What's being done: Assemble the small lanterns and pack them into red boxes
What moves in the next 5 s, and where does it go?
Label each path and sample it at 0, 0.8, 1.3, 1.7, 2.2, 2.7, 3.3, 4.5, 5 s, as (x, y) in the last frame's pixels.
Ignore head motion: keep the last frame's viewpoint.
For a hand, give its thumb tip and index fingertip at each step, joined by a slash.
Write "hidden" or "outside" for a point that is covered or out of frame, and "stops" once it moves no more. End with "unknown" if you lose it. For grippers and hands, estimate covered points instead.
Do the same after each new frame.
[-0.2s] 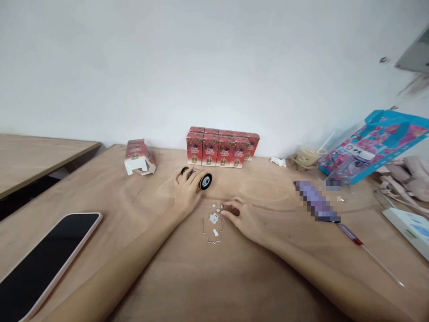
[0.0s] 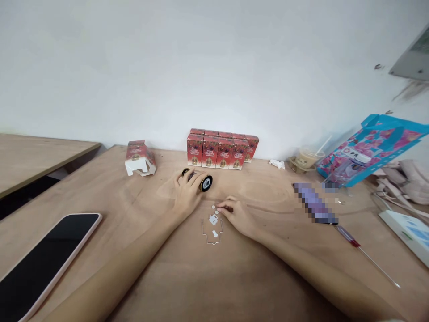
black and gold lantern: (198, 180) (199, 181) (199, 180) (197, 179) (208, 181) (214, 181) (207, 183) stops
wire lantern handle: (213, 241) (211, 224) (212, 206) stops
left hand: (198, 189)/(209, 174) (199, 190)/(208, 176) (198, 191)/(209, 175) (204, 189)/(218, 182) (207, 197)/(220, 195) (209, 200)/(223, 197) (202, 193)/(207, 190) (202, 190)/(195, 176) (217, 220)/(223, 214)
right hand: (219, 208)/(215, 208) (217, 225)/(219, 228) (213, 232)/(216, 233) (213, 233)/(217, 237) (213, 236)/(215, 244) (214, 214)/(214, 219) (211, 213)/(213, 217) unknown

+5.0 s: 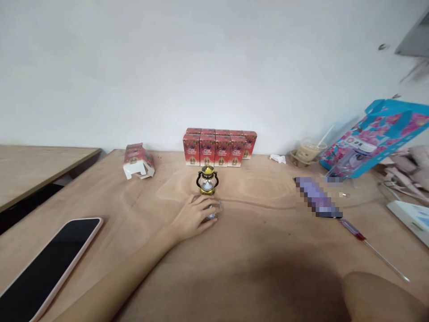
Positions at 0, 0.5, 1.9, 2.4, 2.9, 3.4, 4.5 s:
red lantern box: (249, 144) (249, 144) hidden (215, 226) (203, 217) (197, 217) (212, 222)
left hand: (216, 220)/(222, 213) (212, 217)/(217, 215) (217, 233)/(220, 224) (190, 222)/(189, 215) (179, 206)/(185, 210) (173, 205)/(177, 214) (188, 228)/(191, 202)

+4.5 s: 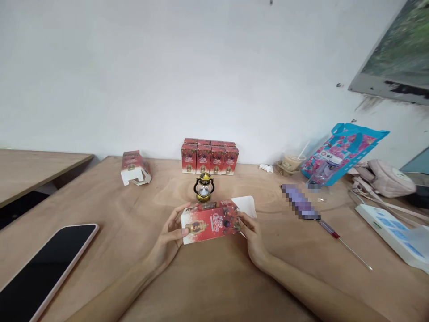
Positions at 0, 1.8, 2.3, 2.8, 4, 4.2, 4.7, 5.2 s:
red lantern box: (210, 222) hidden (188, 169) (192, 181) (198, 185) (189, 181) (164, 194) hidden
right hand: (236, 219)/(230, 219) (230, 170)/(230, 173) (224, 173)/(223, 168) (210, 185)/(215, 180) (213, 190)/(223, 191) (214, 190)/(224, 191) unknown

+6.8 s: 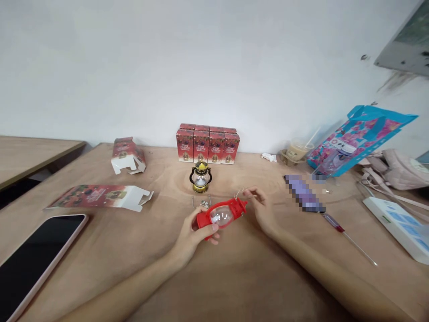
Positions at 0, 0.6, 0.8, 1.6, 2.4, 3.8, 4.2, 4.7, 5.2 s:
red lantern: (221, 215) (215, 210) (218, 212) (229, 235) (214, 239) (213, 251) (211, 253) (212, 252) (208, 246)
wire lantern handle: (241, 195) (243, 217) (253, 185) (225, 196) (217, 207) stops
white battery cover: hidden hidden hidden (212, 229) (220, 238) (219, 249) (217, 251) (217, 251) (213, 245)
small white pull tab: hidden hidden hidden hidden (221, 233) hidden (222, 200) stops
left hand: (221, 224)/(212, 219) (220, 218)/(209, 216) (219, 221)/(210, 216) (229, 249)/(221, 223) (222, 238)/(221, 221) (222, 251)/(222, 231) (222, 254)/(222, 236) (225, 254)/(221, 238) (219, 247)/(218, 230)
right hand: (247, 192)/(244, 198) (243, 199)/(242, 207) (253, 182)/(251, 189) (226, 202)/(224, 205) (230, 231)/(221, 234) (224, 202)/(212, 200) (222, 257)/(219, 256) (222, 253)/(217, 256) (223, 255)/(215, 251)

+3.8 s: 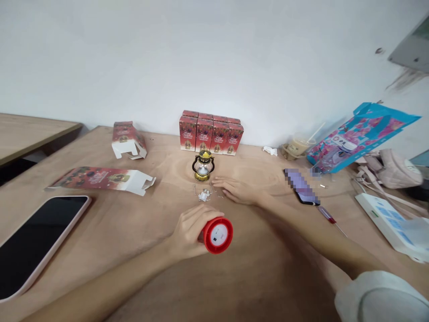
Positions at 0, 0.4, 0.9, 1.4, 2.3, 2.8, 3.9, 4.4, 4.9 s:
red lantern: (216, 233) (215, 235) (215, 235) (211, 228) (209, 221) (209, 226) (211, 215) (217, 224) (213, 228)
white battery cover: (221, 233) (219, 234) (219, 234) (216, 228) (213, 219) (213, 225) (213, 213) (218, 222) (214, 226)
left hand: (223, 234)/(225, 217) (224, 237)/(225, 220) (226, 237)/(223, 222) (221, 231)/(221, 215) (221, 225)/(217, 206) (221, 229)/(219, 211) (216, 227)/(208, 196) (224, 236)/(216, 201) (223, 235)/(215, 206)
right hand: (224, 191)/(213, 189) (226, 239)/(223, 237) (225, 235)/(220, 238) (225, 237)/(218, 234) (222, 225)/(216, 224) (226, 241)/(220, 233) (211, 247)/(218, 214) (223, 245)/(217, 218) (212, 249)/(216, 224)

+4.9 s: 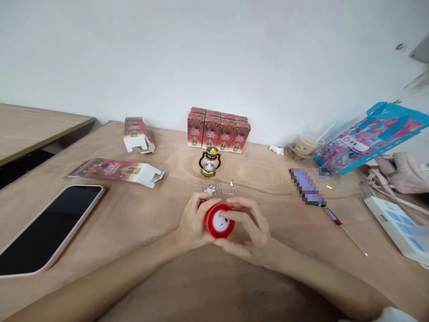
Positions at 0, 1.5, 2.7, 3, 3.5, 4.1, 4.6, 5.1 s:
red lantern: (219, 221) (221, 219) (218, 216) (216, 211) (218, 212) (218, 214) (222, 198) (245, 169)
white battery cover: (221, 219) (223, 220) (231, 184) (226, 187) (226, 187) (226, 187) hidden hidden
left hand: (228, 229)/(222, 200) (227, 222)/(223, 204) (225, 220)/(219, 199) (220, 216)/(217, 196) (224, 218)/(219, 198) (226, 219)/(220, 200) (228, 204)/(228, 186) (259, 174)/(263, 181)
right hand: (219, 241)/(223, 217) (229, 218)/(223, 214) (231, 176)/(232, 180) (230, 179)/(229, 179) (226, 214)/(223, 218) (230, 219)/(224, 223) (238, 193)/(233, 193) (236, 183)/(234, 195)

